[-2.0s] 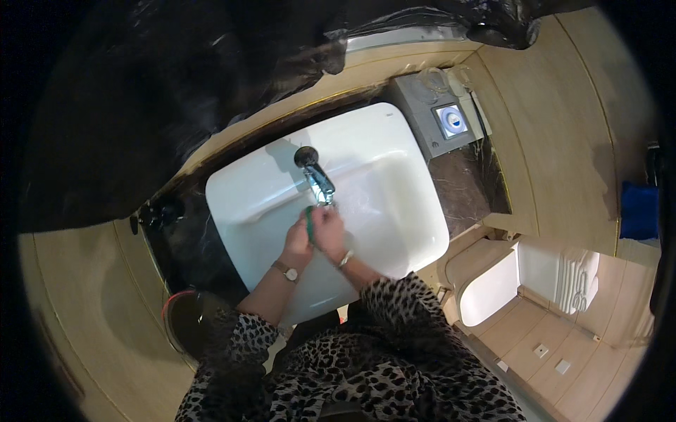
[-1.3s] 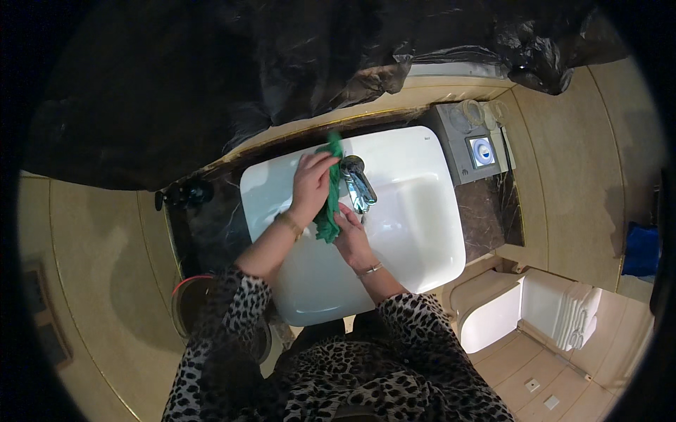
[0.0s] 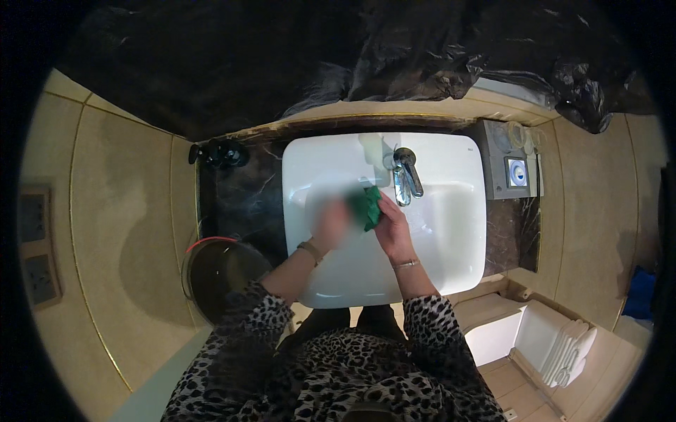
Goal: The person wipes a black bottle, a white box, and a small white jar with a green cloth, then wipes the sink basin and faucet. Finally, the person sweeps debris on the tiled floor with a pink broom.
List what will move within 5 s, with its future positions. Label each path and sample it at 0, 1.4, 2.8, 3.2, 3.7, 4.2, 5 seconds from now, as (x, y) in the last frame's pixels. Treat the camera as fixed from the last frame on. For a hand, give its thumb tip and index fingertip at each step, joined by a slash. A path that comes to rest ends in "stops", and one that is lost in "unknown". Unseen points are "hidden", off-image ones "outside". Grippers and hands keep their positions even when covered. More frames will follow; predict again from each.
green cloth: (365, 207) (329, 263) (402, 183) (415, 175) (444, 173) (444, 241) (352, 241)
left hand: (349, 216)/(351, 201) (303, 208)/(291, 199) (362, 280)/(351, 265) stops
right hand: (377, 204)/(373, 188) (324, 296)/(309, 287) (405, 171)/(406, 160) (421, 141)/(415, 133) (461, 150)/(457, 138) (456, 244)/(457, 231) (364, 259)/(363, 241)

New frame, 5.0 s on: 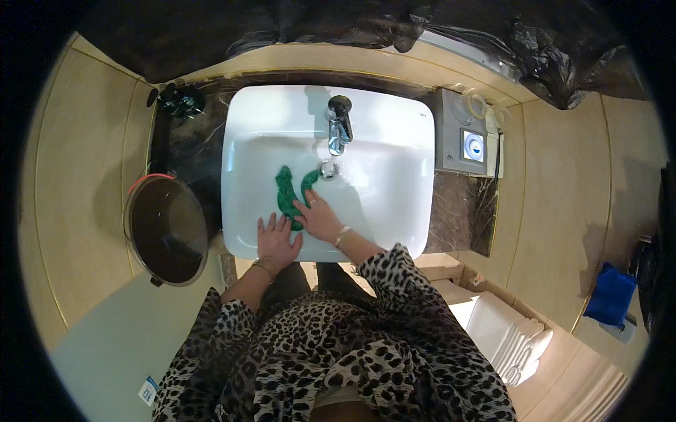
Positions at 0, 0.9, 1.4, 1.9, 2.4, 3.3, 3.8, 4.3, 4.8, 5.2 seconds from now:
green cloth: (292, 197) (291, 206) (298, 158) (287, 211) (322, 180) (321, 169) (314, 172) (314, 201) (307, 176) (304, 166)
left hand: (299, 236)/(288, 220) (303, 236)/(289, 215) (303, 236)/(288, 205) (305, 237)/(291, 208) (289, 219)/(281, 203) (304, 153)/(302, 155) (293, 156)/(290, 157) (304, 234)/(296, 224) (284, 162)/(279, 159) (294, 161)/(296, 149)
right hand: (302, 217)/(303, 199) (311, 215)/(308, 202) (298, 180)/(309, 160) (297, 224)/(292, 209) (321, 178)/(328, 179) (324, 184)/(326, 175) (332, 193)/(330, 182) (345, 223)/(342, 215) (340, 175)/(350, 171) (318, 163)/(325, 145)

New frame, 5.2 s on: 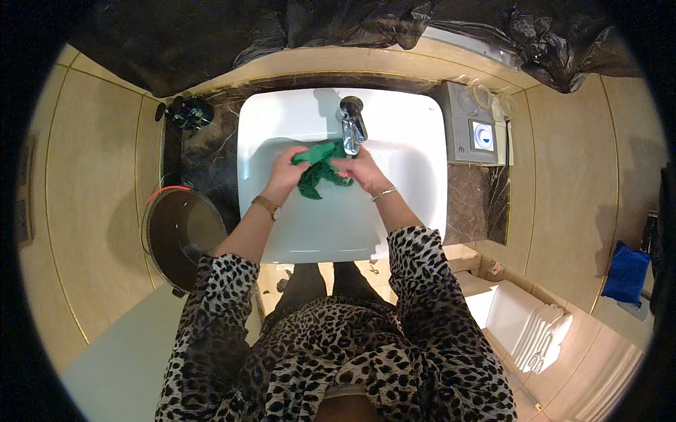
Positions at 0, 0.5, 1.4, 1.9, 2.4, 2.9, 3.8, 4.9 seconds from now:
green cloth: (320, 167) (336, 175) (331, 179) (332, 171) (343, 187) (330, 170) (317, 177) (286, 188)
left hand: (310, 162)/(311, 151) (332, 173)/(332, 165) (323, 159)/(322, 163) (327, 149)/(335, 157) (338, 168)/(341, 170) (304, 165)/(310, 168) (291, 170)/(303, 175) (296, 173)/(307, 168)
right hand: (334, 163)/(338, 145) (346, 172)/(346, 156) (352, 168)/(355, 171) (342, 157)/(340, 151) (351, 158)/(355, 162) (359, 156)/(364, 152) (344, 164)/(353, 156) (280, 196)/(286, 182)

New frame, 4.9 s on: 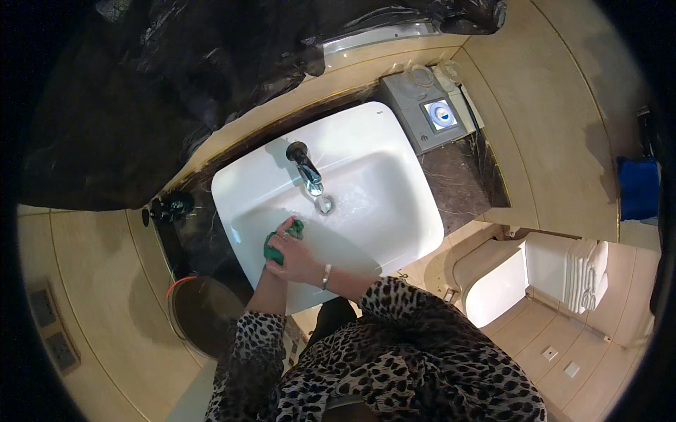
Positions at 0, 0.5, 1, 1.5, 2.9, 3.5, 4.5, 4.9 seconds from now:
green cloth: (280, 243) (324, 203) (310, 192) (304, 185) (284, 236) (285, 251) (394, 191) (337, 194)
left hand: (285, 225)/(293, 215) (274, 236)/(273, 232) (301, 242)/(293, 228) (297, 252)/(291, 242) (270, 267)/(263, 263) (251, 285)/(244, 277) (330, 271)/(321, 263) (329, 270)/(318, 264)
right hand: (275, 253)/(275, 239) (340, 193)/(348, 182) (305, 188)/(308, 175) (292, 199)/(291, 177) (276, 282)/(262, 272) (270, 298)/(260, 288) (409, 221)/(398, 213) (337, 209)/(327, 199)

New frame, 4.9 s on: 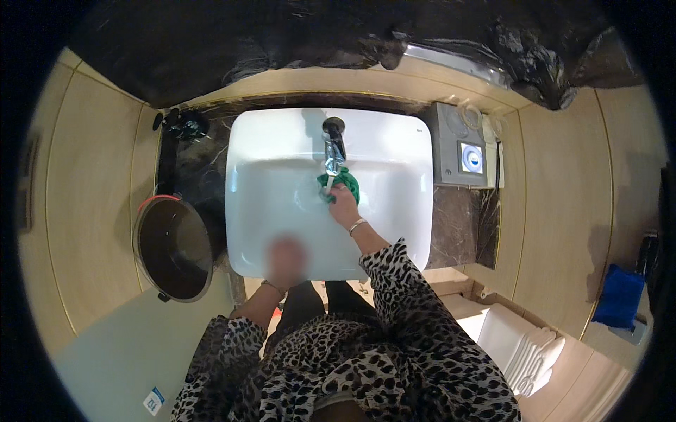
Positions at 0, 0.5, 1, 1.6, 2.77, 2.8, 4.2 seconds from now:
green cloth: (342, 186) (338, 170) (356, 152) (350, 173) (365, 206) (365, 207) (355, 183)
right hand: (336, 200)/(331, 186) (359, 150)/(349, 129) (375, 132)/(372, 113) (355, 141)/(360, 123) (395, 232)/(395, 222) (397, 229)/(398, 220) (387, 159)/(394, 161)

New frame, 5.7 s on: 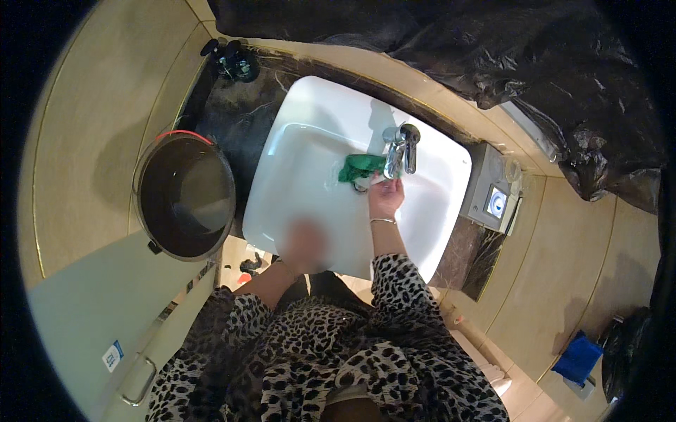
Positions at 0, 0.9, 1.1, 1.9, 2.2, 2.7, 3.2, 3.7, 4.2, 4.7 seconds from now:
green cloth: (362, 169) (345, 207) (385, 235) (342, 182) (324, 182) (345, 179) (337, 195) (342, 195) (322, 210) (328, 188)
left hand: (319, 239)/(316, 234) (320, 238)/(320, 215) (318, 235)/(317, 215) (328, 173)/(333, 183) (327, 172)/(332, 178) (322, 168)/(319, 178) (340, 181)/(344, 190) (332, 214)/(337, 198) (328, 210)/(338, 205) (321, 200)/(323, 198)
right hand: (393, 173)/(391, 166) (333, 239)/(335, 228) (379, 265)/(383, 253) (330, 188)/(340, 185) (314, 192)/(326, 195) (355, 189)/(369, 181) (356, 201)/(349, 194) (349, 182)/(358, 177) (325, 221)/(338, 197) (391, 197)/(410, 169)

